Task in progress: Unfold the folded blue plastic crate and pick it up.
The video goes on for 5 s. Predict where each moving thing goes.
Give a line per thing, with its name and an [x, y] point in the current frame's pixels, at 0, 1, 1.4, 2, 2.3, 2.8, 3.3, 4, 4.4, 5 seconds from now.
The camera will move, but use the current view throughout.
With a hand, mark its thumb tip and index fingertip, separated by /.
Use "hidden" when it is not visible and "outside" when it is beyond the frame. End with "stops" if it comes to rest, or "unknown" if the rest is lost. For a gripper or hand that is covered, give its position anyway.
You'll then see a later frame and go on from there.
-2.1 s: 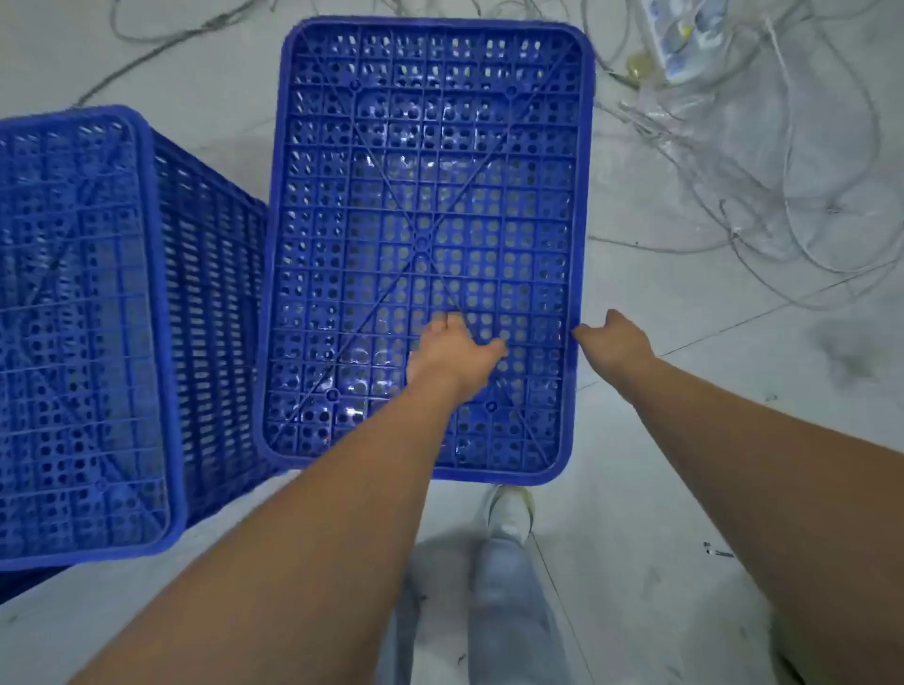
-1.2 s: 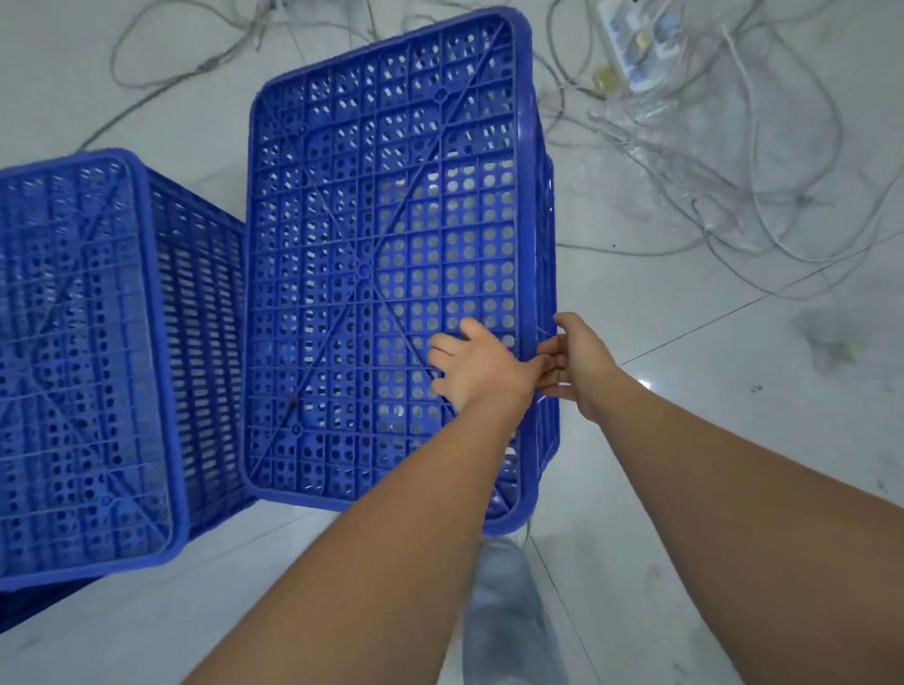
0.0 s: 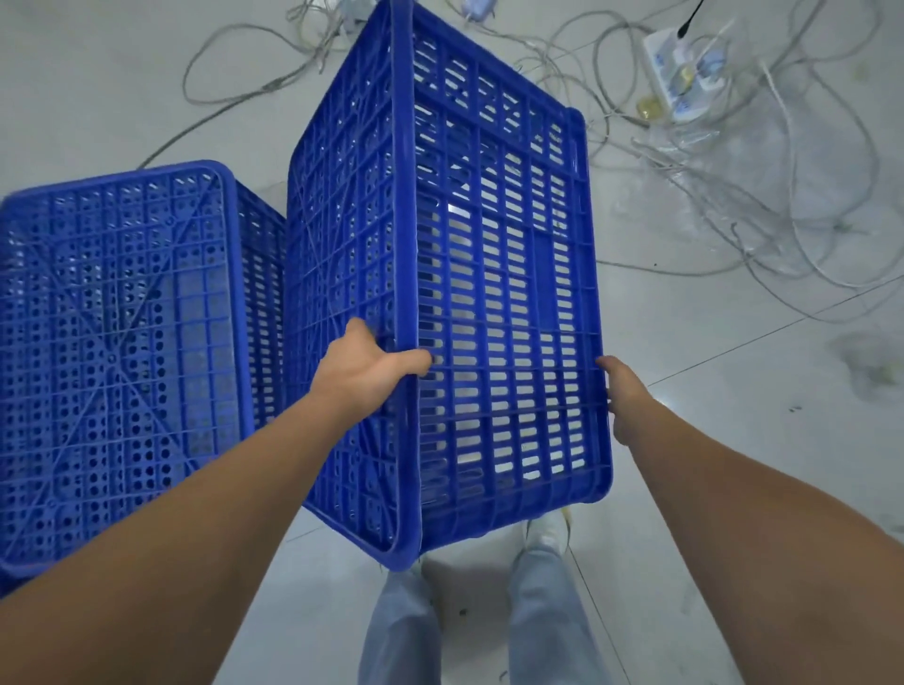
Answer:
blue perforated plastic crate: [445, 290] [447, 311] [449, 315] [454, 326] [450, 324] [429, 322] [410, 338] [487, 316] [474, 336] [456, 346]
left hand: [427, 357]/[378, 340] [360, 388]/[345, 389] [383, 392]/[320, 381] [538, 427]/[512, 387] [620, 335]/[521, 306] [568, 366]/[503, 316] [517, 372]/[453, 324] [445, 373]/[420, 331] [376, 402]/[360, 354] [343, 419]/[331, 400]
right hand: [588, 360]/[581, 382] [569, 353]/[563, 367] [567, 356]/[561, 381] [613, 349]/[574, 379] [585, 387]/[567, 405] [596, 432]/[586, 440] [582, 469]/[590, 486] [611, 441]/[613, 449] [652, 435]/[720, 426] [608, 377]/[611, 367]

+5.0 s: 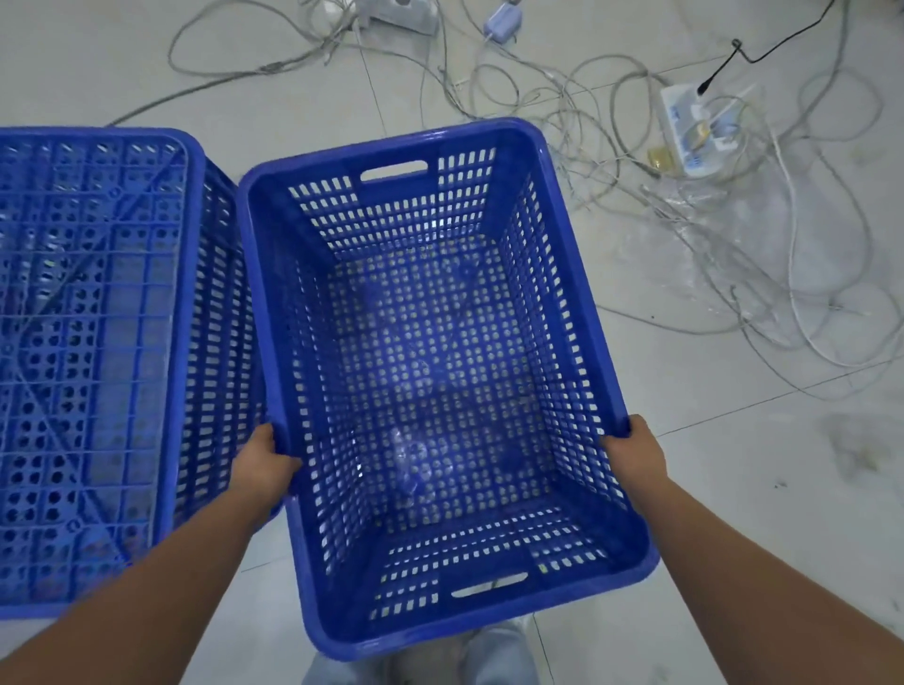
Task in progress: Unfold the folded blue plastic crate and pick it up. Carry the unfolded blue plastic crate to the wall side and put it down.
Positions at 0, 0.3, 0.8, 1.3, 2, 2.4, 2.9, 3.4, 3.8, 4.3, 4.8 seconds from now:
blue perforated plastic crate: [441, 384] [442, 388] [463, 396] [471, 392] [483, 404] [490, 400] [487, 396] [482, 395] [488, 427] [600, 467] hidden
left hand: [294, 458]/[284, 432] [297, 461]/[289, 446] [362, 515]/[353, 509] [440, 532]/[422, 540] [451, 517]/[438, 520] [340, 331]/[310, 317] [334, 355]/[273, 315] [314, 320]/[266, 298] [298, 335]/[261, 342] [84, 240]/[30, 262] unknown
right hand: [609, 441]/[611, 429] [623, 444]/[619, 429] [642, 378]/[637, 362] [617, 310]/[614, 293] [600, 312]/[619, 277] [662, 420]/[684, 406] [690, 460]/[713, 466] [697, 455]/[702, 456] [729, 481]/[736, 483] outside unknown

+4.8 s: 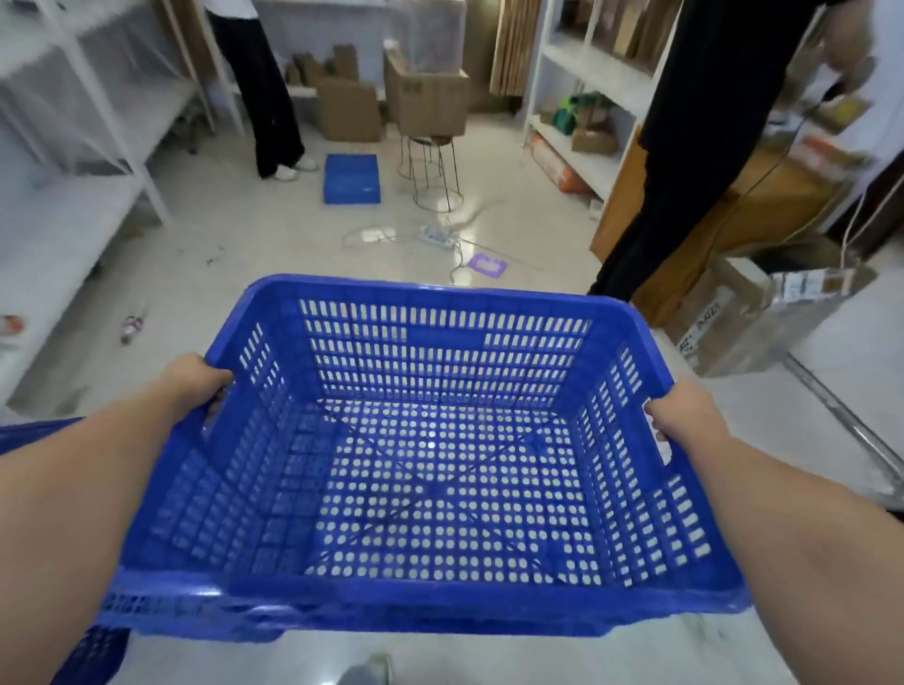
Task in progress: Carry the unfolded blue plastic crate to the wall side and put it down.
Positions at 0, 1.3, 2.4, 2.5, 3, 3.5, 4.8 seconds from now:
blue perforated plastic crate: [435, 459] hidden hidden hidden outside outside outside
right hand: [655, 410]/[656, 420] outside outside outside outside outside outside

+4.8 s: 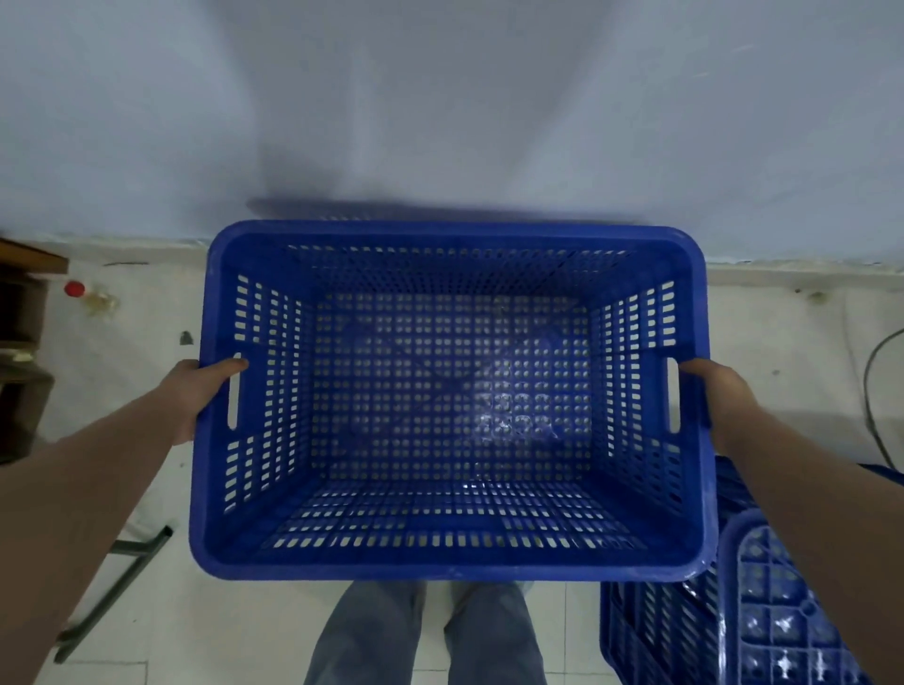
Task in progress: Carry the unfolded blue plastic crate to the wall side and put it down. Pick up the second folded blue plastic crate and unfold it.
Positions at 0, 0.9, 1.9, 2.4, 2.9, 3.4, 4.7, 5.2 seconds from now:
blue perforated plastic crate: [452, 398] [453, 381] [590, 423] stops
left hand: [252, 358]/[240, 368] [281, 340]/[239, 336] unknown
right hand: [681, 359]/[676, 368] [691, 340]/[688, 347] unknown

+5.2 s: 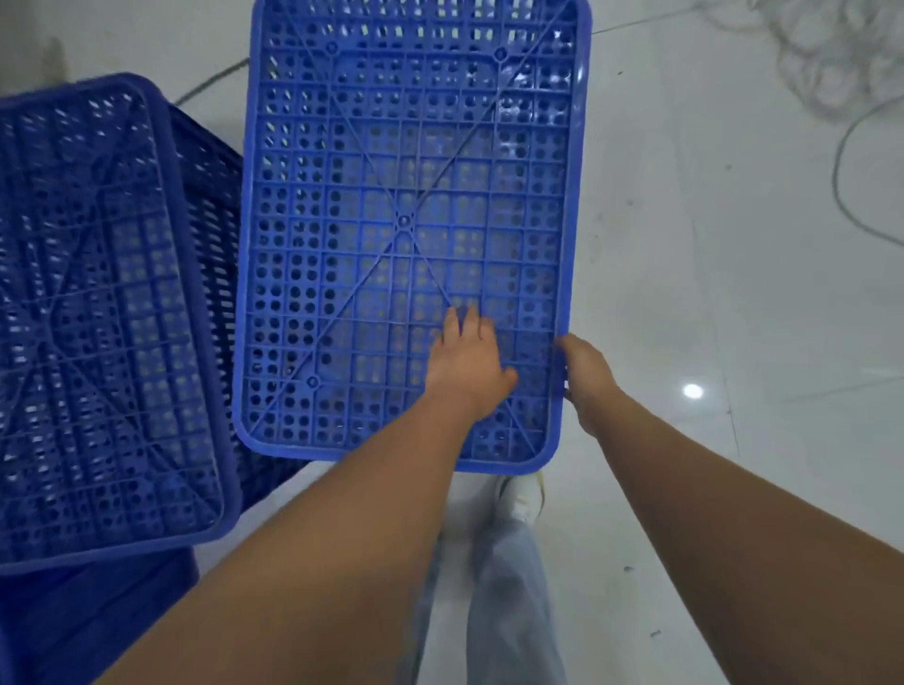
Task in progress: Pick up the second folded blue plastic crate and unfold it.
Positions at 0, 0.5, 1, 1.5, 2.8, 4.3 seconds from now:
blue perforated plastic crate: [407, 226] [525, 253] [604, 280] [552, 248] [511, 255] [519, 250]
left hand: [513, 362]/[481, 309] [593, 335]/[510, 316] [618, 351]/[540, 333] [565, 356]/[461, 315] [390, 395]/[388, 373] [489, 353]/[467, 289]
right hand: [555, 346]/[534, 353] [593, 374]/[581, 381] [623, 373]/[618, 392] [619, 369]/[590, 389] [682, 366]/[693, 382] [625, 390]/[643, 406]

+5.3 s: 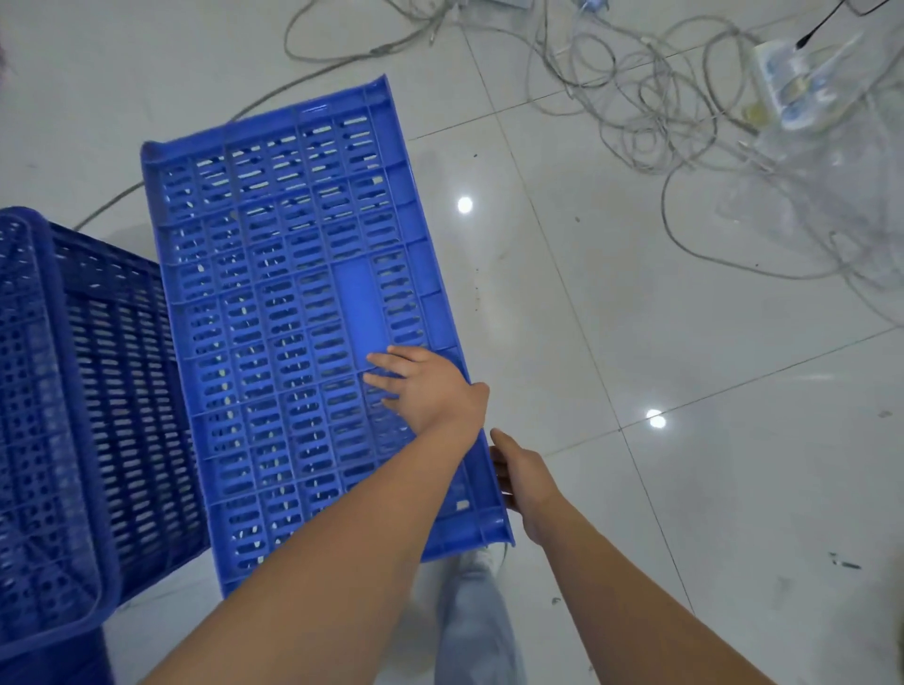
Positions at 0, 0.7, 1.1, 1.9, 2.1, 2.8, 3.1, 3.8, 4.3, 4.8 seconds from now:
blue perforated plastic crate: [322, 339] [277, 344] [298, 334] [323, 341] [335, 342] [359, 346] [360, 343] [398, 355] [409, 368] [398, 365]
left hand: [482, 384]/[389, 345] [368, 397]/[282, 355] [326, 400]/[265, 366] [265, 456]/[250, 423] [284, 457]/[277, 431] [283, 443]/[259, 447] [196, 382]/[157, 366] [291, 483]/[255, 485] [216, 392]/[176, 377] [219, 367]/[188, 370]
right hand: [490, 432]/[468, 462] [484, 426]/[473, 452] [495, 452]/[491, 461] [485, 462]/[491, 464] [508, 446]/[515, 453] [522, 456]/[547, 455] [520, 469]/[545, 465] [577, 387]/[613, 365] [583, 387]/[620, 358] [592, 367]/[616, 369]

